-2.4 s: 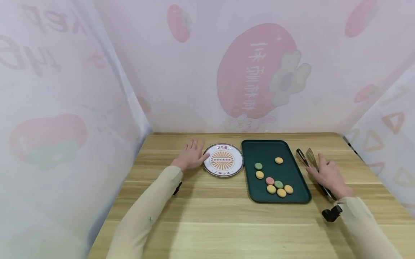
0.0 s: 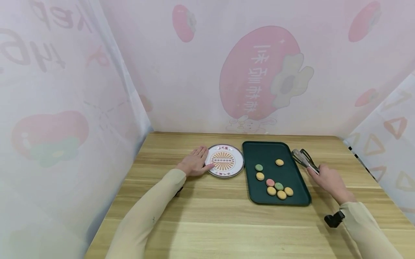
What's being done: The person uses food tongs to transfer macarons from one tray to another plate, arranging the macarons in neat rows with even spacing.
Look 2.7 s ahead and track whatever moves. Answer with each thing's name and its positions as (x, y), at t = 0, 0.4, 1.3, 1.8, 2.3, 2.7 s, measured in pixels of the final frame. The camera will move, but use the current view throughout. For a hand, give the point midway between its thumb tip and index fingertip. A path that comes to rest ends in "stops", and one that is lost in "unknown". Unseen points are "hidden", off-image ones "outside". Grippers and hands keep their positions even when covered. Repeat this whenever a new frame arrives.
metal food tongs: (311, 166) (304, 166) (295, 169) (294, 170) (292, 167) (288, 164)
yellow macaron: (279, 163) (279, 163) (279, 163) (280, 161) (279, 160) (275, 155)
right hand: (306, 172) (300, 172) (291, 174) (290, 176) (289, 173) (284, 170)

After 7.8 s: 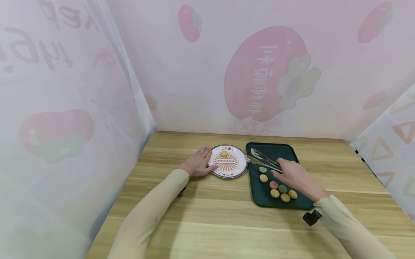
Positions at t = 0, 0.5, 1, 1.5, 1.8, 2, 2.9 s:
metal food tongs: (268, 163) (273, 170) (279, 174) (281, 176) (281, 176) (280, 176) (271, 166)
green macaron: (263, 170) (263, 170) (263, 170) (264, 169) (264, 168) (264, 168) (255, 159)
right hand: (269, 170) (274, 176) (278, 180) (279, 181) (279, 181) (279, 181) (271, 174)

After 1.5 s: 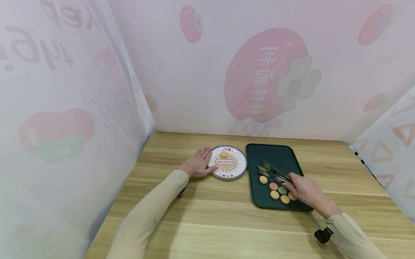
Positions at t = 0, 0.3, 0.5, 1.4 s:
metal food tongs: (281, 177) (281, 177) (280, 177) (271, 167)
green macaron: (264, 170) (264, 169) (264, 169) (255, 160)
right hand: (279, 182) (279, 183) (279, 183) (271, 175)

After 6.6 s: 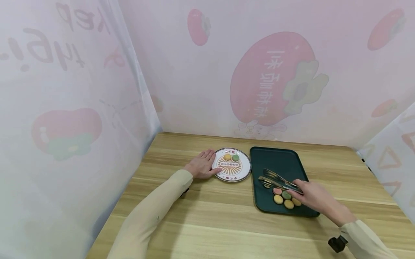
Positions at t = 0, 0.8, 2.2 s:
metal food tongs: (285, 185) (288, 187) (279, 177)
yellow macaron: (267, 183) (268, 183) (261, 170)
right hand: (285, 191) (288, 195) (279, 185)

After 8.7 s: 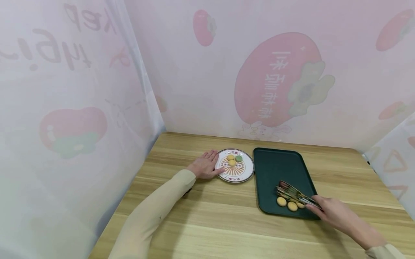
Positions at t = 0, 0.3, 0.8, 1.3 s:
metal food tongs: (303, 198) (300, 196) (296, 191) (290, 187)
pink macaron: (282, 190) (280, 188) (276, 184) (272, 180)
right hand: (303, 206) (299, 203) (298, 199) (292, 195)

